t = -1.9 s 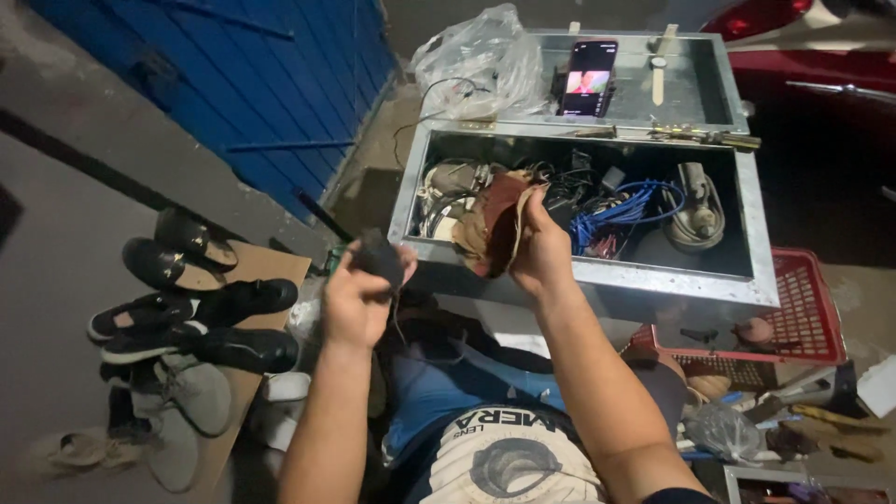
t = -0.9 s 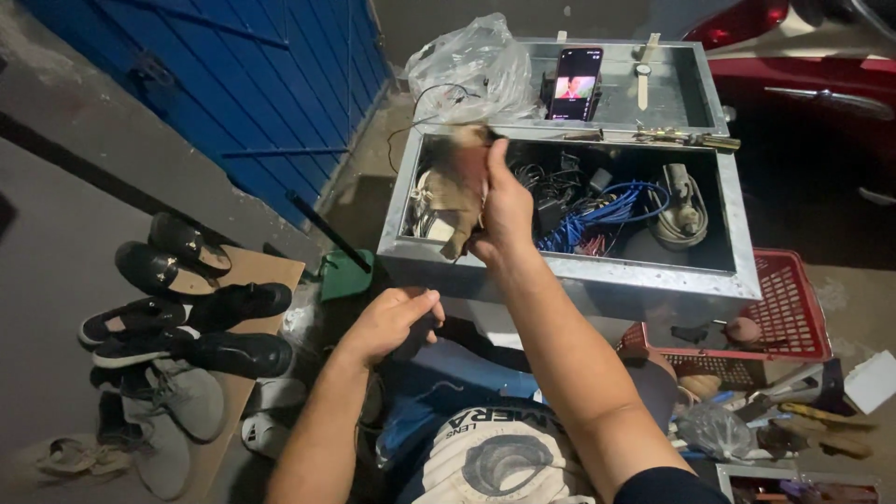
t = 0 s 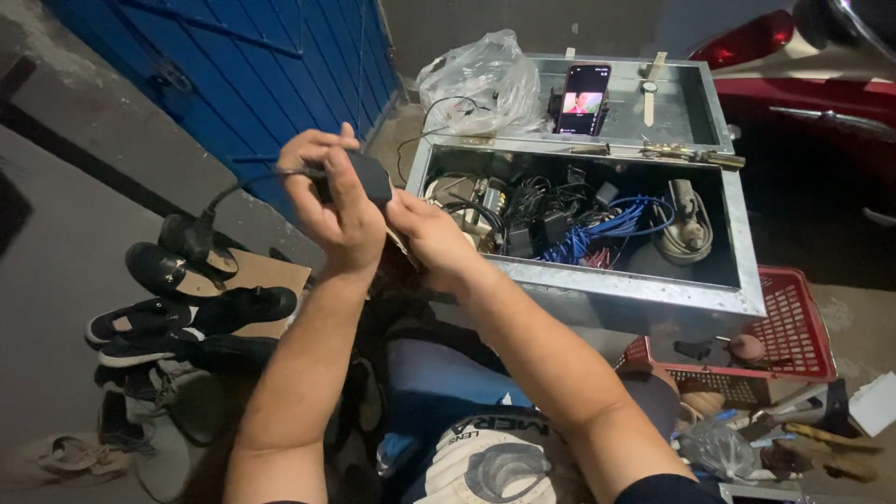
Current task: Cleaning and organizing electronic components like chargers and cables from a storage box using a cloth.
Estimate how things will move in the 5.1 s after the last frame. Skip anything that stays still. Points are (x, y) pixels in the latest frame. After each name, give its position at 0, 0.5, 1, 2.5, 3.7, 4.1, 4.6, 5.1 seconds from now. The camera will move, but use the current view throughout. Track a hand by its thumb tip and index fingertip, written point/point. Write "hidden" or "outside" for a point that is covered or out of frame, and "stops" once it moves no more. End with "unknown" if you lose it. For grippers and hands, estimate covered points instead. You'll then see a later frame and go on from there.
brown and red cleaning cloth: (399, 259) (399, 230) (462, 240) (449, 246) (750, 216) (738, 278) (748, 286) (759, 284)
black power brick with cord: (357, 179) (324, 175) (142, 182) (301, 142) (552, 232) stops
left hand: (338, 155)/(333, 154) (259, 132)/(291, 140) (44, 172)/(96, 165) (235, 95)/(271, 109) (511, 168)/(511, 135) (542, 241)/(560, 220) (513, 118)/(511, 112) (460, 101)/(457, 101)
right hand: (390, 196)/(363, 192) (387, 235)/(399, 226) (461, 253)/(481, 244) (449, 241)/(452, 235) (747, 215)/(762, 197) (745, 284)/(757, 266) (745, 290)/(759, 270) (758, 287)/(773, 281)

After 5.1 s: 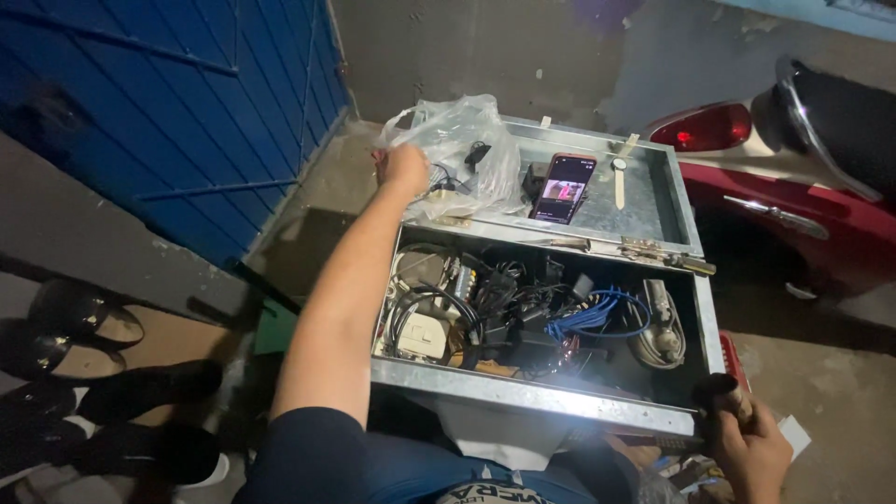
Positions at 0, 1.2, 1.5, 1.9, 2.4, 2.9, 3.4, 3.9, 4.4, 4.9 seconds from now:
brown and red cleaning cloth: (724, 402) (509, 326) (316, 341) (325, 355) (316, 363) (576, 78) (499, 77) (449, 186) (417, 255) (305, 401)
black and cream plug adapter: hidden (287, 161) (293, 259) (103, 259) (164, 294) outside (60, 261) (196, 317) (246, 300) (259, 338)
small black charger with thin cable: hidden (320, 222) (321, 274) (342, 307) (321, 292) (382, 266) (441, 241) stops
left hand: (428, 167)/(424, 165) (192, 75)/(217, 85) (198, 208)/(219, 213) outside outside/(16, 314) outside outside (73, 360)/(100, 356) (152, 352)/(177, 343) (173, 405)/(194, 385)
right hand: (724, 406)/(736, 399) (541, 304)/(533, 288) (336, 286)/(291, 306) (338, 375)/(325, 289) (299, 376)/(301, 301) (664, 19)/(603, 16) (472, 83)/(514, 66) (454, 190)/(451, 178) (419, 227)/(420, 212) (282, 346)/(272, 349)

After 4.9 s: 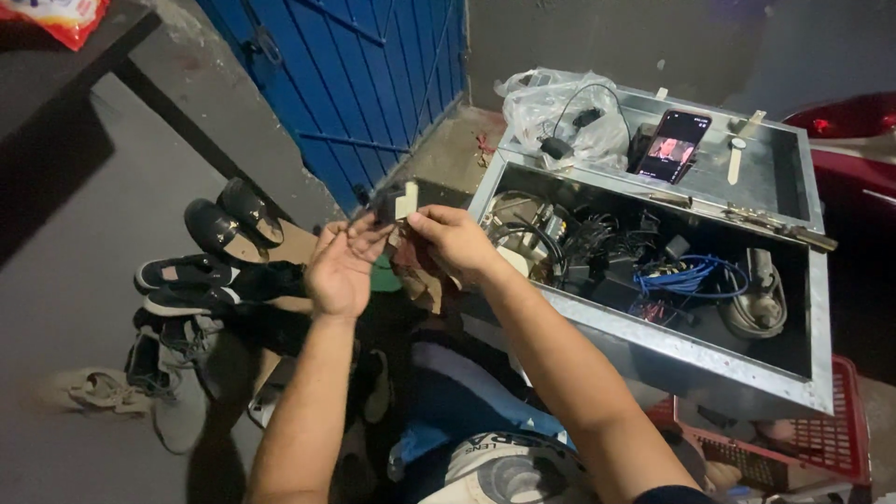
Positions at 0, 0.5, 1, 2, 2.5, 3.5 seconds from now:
brown and red cleaning cloth: (420, 266) (412, 278) (430, 295) (409, 239) (386, 269) (373, 259)
black and cream plug adapter: (398, 203) (378, 231) (386, 237) (334, 250) (339, 237) (341, 251)
left hand: (336, 233)/(349, 226) (376, 246)/(369, 227) (385, 252)/(370, 224) (337, 265)/(328, 245) (331, 251)/(338, 236) (346, 260)/(332, 244)
right hand: (412, 215)/(402, 220) (396, 248)/(399, 243) (405, 254)/(405, 250) (394, 210)/(394, 197) (368, 244)/(364, 220) (365, 252)/(367, 245)

